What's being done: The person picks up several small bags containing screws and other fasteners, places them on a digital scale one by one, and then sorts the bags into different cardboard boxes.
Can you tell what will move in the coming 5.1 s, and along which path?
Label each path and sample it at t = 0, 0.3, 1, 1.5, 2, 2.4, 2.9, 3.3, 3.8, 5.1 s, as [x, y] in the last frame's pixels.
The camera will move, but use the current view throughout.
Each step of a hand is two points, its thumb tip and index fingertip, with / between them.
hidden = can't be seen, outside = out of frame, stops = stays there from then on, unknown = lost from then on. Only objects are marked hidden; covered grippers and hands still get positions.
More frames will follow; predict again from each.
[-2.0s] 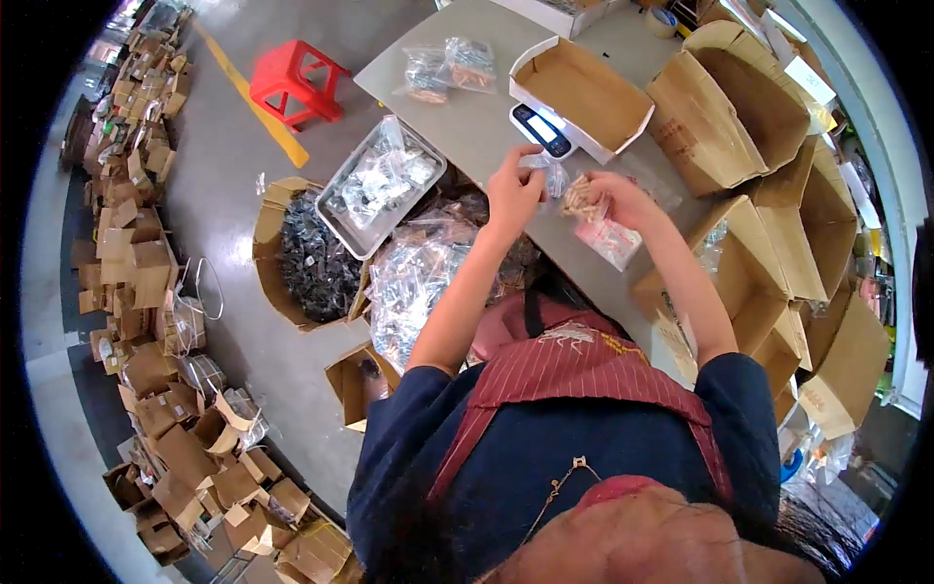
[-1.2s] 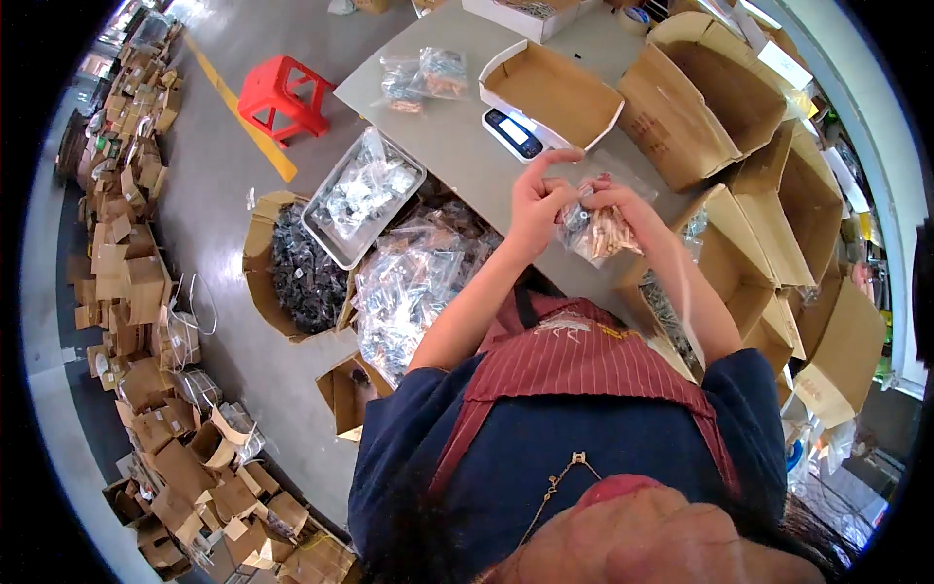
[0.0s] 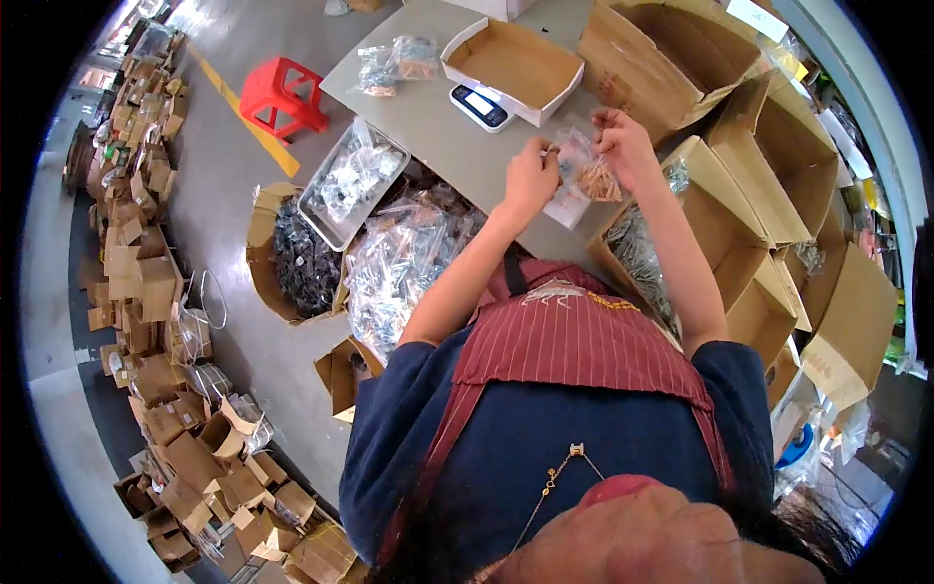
clear zip bag of screws and fasteners: [572, 158] [565, 162] [559, 165] [562, 160] [559, 173] [537, 176] [548, 189] [554, 194] [551, 191] [551, 170]
small bag of wooden dowels: [597, 180] [590, 192] [576, 151] [570, 151] hidden hidden hidden hidden hidden hidden
left hand: [551, 154]/[550, 152] [539, 158]/[536, 152] [540, 157]/[533, 164] [544, 162]/[537, 166] [543, 173]/[541, 164] [520, 152]/[522, 138] [517, 175]/[511, 151] [537, 178]/[532, 169] [534, 168]/[529, 160] [543, 206]/[551, 168]
right hand: [599, 138]/[592, 115] [579, 155]/[577, 123] [603, 156]/[601, 132] [587, 155]/[597, 138] [568, 202]/[550, 191] [570, 190]/[559, 183] [591, 169]/[595, 160] [569, 178]/[568, 166] [553, 170]/[555, 156] [569, 146]/[559, 145]

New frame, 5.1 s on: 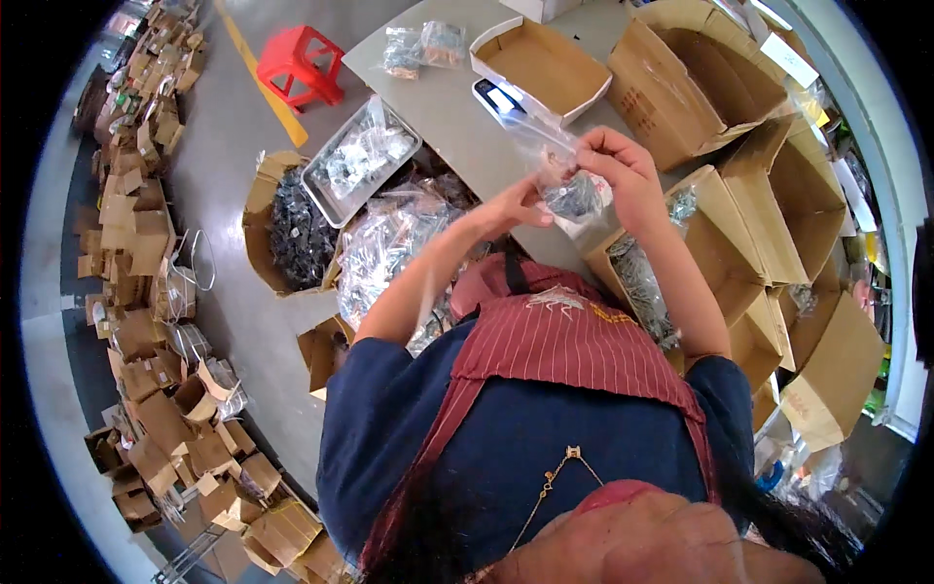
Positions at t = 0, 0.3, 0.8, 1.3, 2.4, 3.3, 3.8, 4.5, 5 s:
clear zip bag of screws and fasteners: [566, 178] [547, 161] [434, 13] outside stops
large brown cardboard box: [696, 85] [696, 85] [696, 85] [696, 85] [736, 51] [718, 19] [792, 11] outside outside
pile of bagged wooden dowels: hidden hidden hidden [701, 83] [740, 18] [667, 95] stops
white sticker sheet: hidden hidden hidden [691, 89] [708, 34] [702, 37] stops
left hand: [549, 212]/[562, 175] [516, 172]/[548, 145] [421, 24]/[415, 25] [633, 16]/[635, 8] outside [699, 72]/[728, 86] outside outside outside
right hand: [586, 157]/[575, 154] [643, 153]/[630, 151] [719, 205]/[713, 198] [744, 303]/[745, 294] [694, 122]/[694, 123] [749, 94]/[735, 83] [816, 78]/[809, 64] [852, 152]/[833, 135] [806, 253]/[818, 247]

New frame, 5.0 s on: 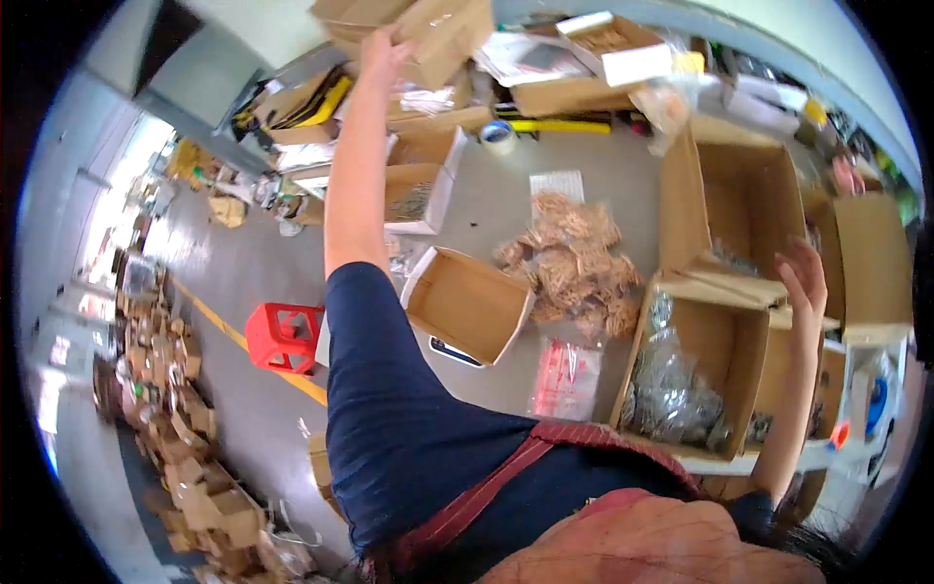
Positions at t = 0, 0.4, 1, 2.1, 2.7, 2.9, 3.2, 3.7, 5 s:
large brown cardboard box: [409, 29] [387, 41] stops
taped brown cardboard box: [733, 204] [733, 204] [733, 204] [733, 204] [733, 204] [733, 204] [733, 204] [733, 204] [730, 167]
pile of bagged wooden dowels: [572, 266] [582, 247] [577, 218] [565, 209] [575, 209] [573, 207] [582, 207] [588, 197] [598, 199]
pile of bagged blue screws: [733, 260] [733, 260] [733, 260] [733, 260] [733, 260] [733, 260] [733, 260] [733, 260] [730, 173]
left hand: [399, 29]/[401, 28] [589, 295]/[626, 269] [558, 284]/[588, 224] [545, 260]/[547, 249] [494, 241]/[512, 198] [521, 229]/[542, 190] [550, 218]/[572, 178] [605, 266]/[614, 252] [670, 182]/[655, 173]
right hand: [786, 267]/[792, 239] [760, 276]/[768, 243] [758, 278]/[775, 247] [759, 280]/[773, 248] [761, 278]/[781, 244] [760, 278]/[780, 245] [759, 283]/[780, 247] [750, 293]/[764, 256] [783, 198]/[792, 182]

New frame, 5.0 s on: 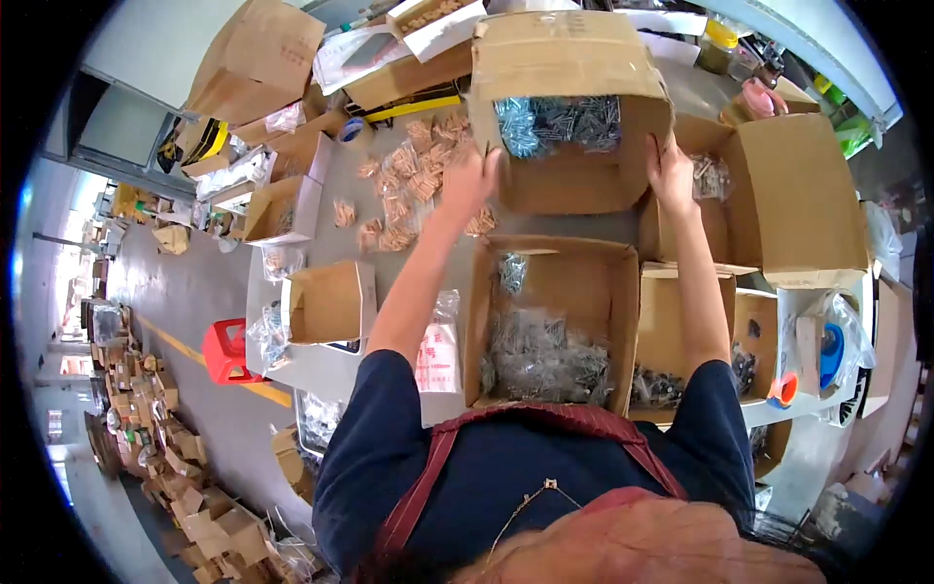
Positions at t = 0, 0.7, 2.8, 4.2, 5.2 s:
taped brown cardboard box: [569, 114] [566, 116] [597, 99] [300, 467] [405, 518]
cardboard box of bagged grey screws: [552, 324] [552, 324] [552, 324] [549, 320] [542, 381]
pile of bagged blue screws: [558, 123] [551, 157] [569, 184] [569, 184] [543, 185]
left hand: [497, 147]/[483, 141] [490, 190]/[506, 211] [366, 76]/[393, 66] [292, 548]/[284, 538] [389, 575]/[385, 569]
right hand: [655, 135]/[665, 114] [657, 56]/[657, 44] unknown

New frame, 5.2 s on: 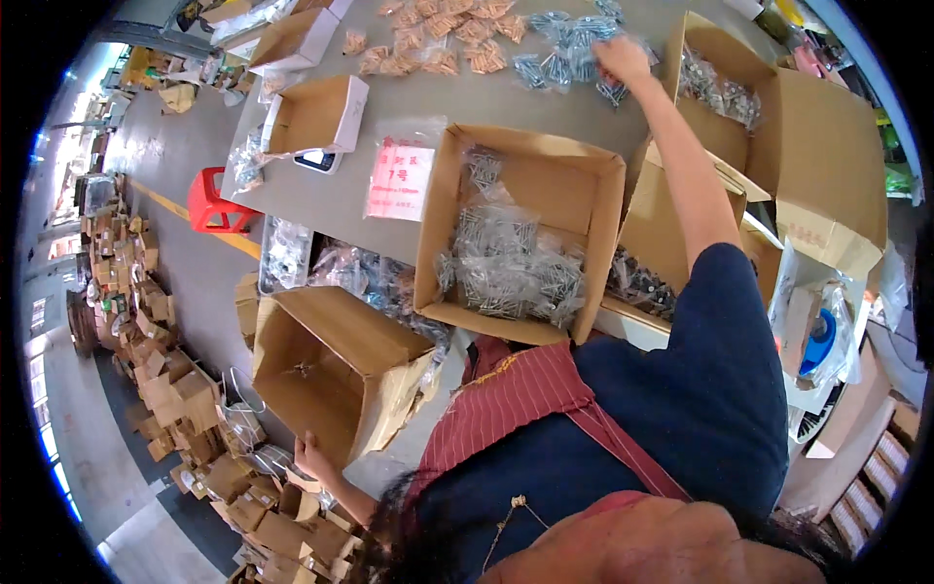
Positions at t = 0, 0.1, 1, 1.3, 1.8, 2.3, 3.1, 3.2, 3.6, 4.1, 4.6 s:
taped brown cardboard box: [339, 372] [344, 378] [370, 404] [372, 406] [376, 397] [375, 401] [374, 396] [375, 398] [374, 405] [385, 395] [401, 508]
small bag of blue screws: hidden hidden hidden hidden hidden [619, 91] [626, 84] [624, 79] [626, 59] [471, 86] [296, 448]
left hand: [308, 434]/[305, 428] [314, 434]/[313, 429] [349, 452]/[349, 452] [352, 451]/[352, 451] [359, 451]/[358, 448] [359, 454]/[361, 455] [358, 447]/[342, 447] [360, 451]/[344, 450] [359, 448]/[346, 449] [375, 448]/[365, 445] [429, 550]/[426, 552]
right hand: [590, 49]/[605, 67] [602, 27]/[613, 44] [619, 60]/[602, 40] [636, 40]/[639, 28] [634, 54]/[622, 37] [633, 90]/[639, 73] [611, 94]/[640, 79] [610, 90]/[639, 75] [618, 73]/[645, 58] [475, 119]/[475, 63] [310, 452]/[287, 439]

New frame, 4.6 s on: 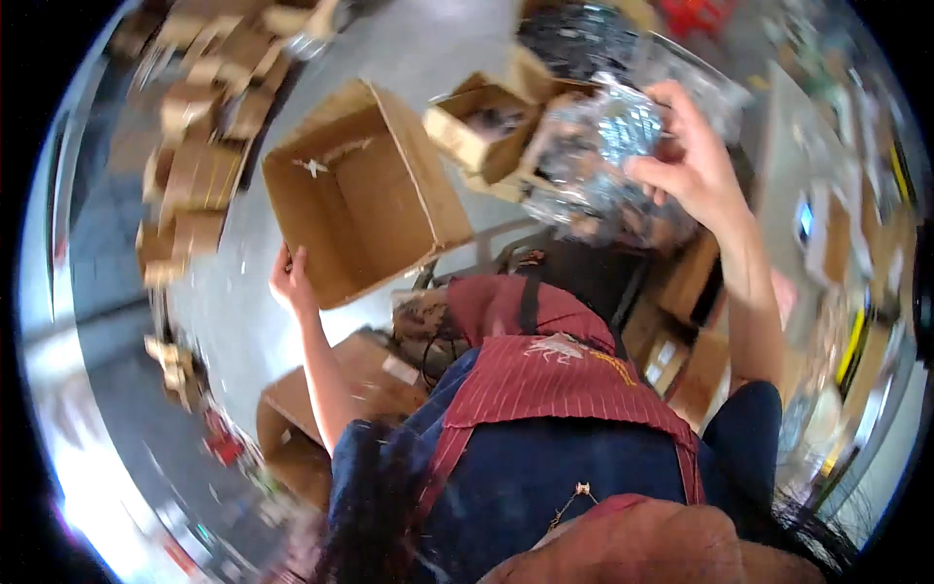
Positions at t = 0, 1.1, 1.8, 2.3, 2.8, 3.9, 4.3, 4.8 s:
taped brown cardboard box: [365, 193] [341, 202] [411, 173] [512, 117] [665, 125] [501, 145] [350, 222] [88, 162]
small bag of blue screws: [628, 126] [651, 207] [655, 283] [725, 412] [736, 507] hidden hidden hidden
left hand: [301, 247]/[290, 235] [306, 252]/[307, 251] [390, 246]/[388, 250] [488, 214]/[487, 207] [609, 195]/[603, 169] [488, 235]/[488, 220] [321, 224]/[330, 217] [266, 75]/[273, 73]
right hand: [631, 160]/[642, 113] [648, 216]/[659, 200] [652, 295]/[661, 279] [713, 428]/[734, 408] [726, 510]/[736, 510] [780, 376]/[792, 366] [746, 253]/[754, 240] [697, 214]/[706, 211]

